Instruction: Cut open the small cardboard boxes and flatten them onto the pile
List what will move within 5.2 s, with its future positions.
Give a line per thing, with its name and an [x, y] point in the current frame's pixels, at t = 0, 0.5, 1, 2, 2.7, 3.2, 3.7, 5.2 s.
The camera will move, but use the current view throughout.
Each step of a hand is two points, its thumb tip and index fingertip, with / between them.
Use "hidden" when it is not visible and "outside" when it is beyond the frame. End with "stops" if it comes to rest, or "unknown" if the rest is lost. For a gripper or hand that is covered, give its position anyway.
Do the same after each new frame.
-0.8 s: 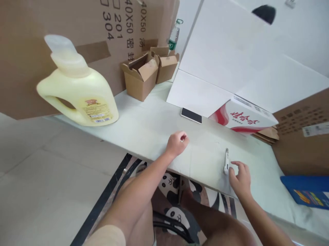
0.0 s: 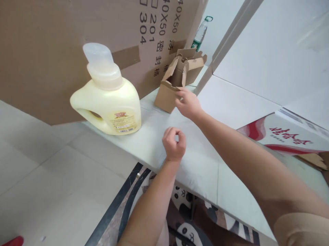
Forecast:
small brown cardboard box: [171, 87] [221, 183] [248, 177] [221, 158] [233, 150] [220, 138] [222, 137] [212, 136]
white utility knife: [264, 184] [264, 184] [264, 184] [264, 184] [264, 184] [264, 184] [257, 177] [281, 183]
left hand: [178, 133]/[181, 138] [216, 141]/[211, 134] [247, 149]/[234, 143] [214, 138]/[214, 134] [219, 147]/[219, 154] [222, 142]/[223, 141] [224, 140]/[225, 139] [220, 140]/[219, 138]
right hand: [176, 99]/[171, 97] [297, 245]/outside [275, 213]/[271, 202] [272, 198]/[258, 181] [283, 205]/[284, 187] [268, 181]/[262, 172] [257, 182]/[253, 174] [279, 191]/[277, 177]

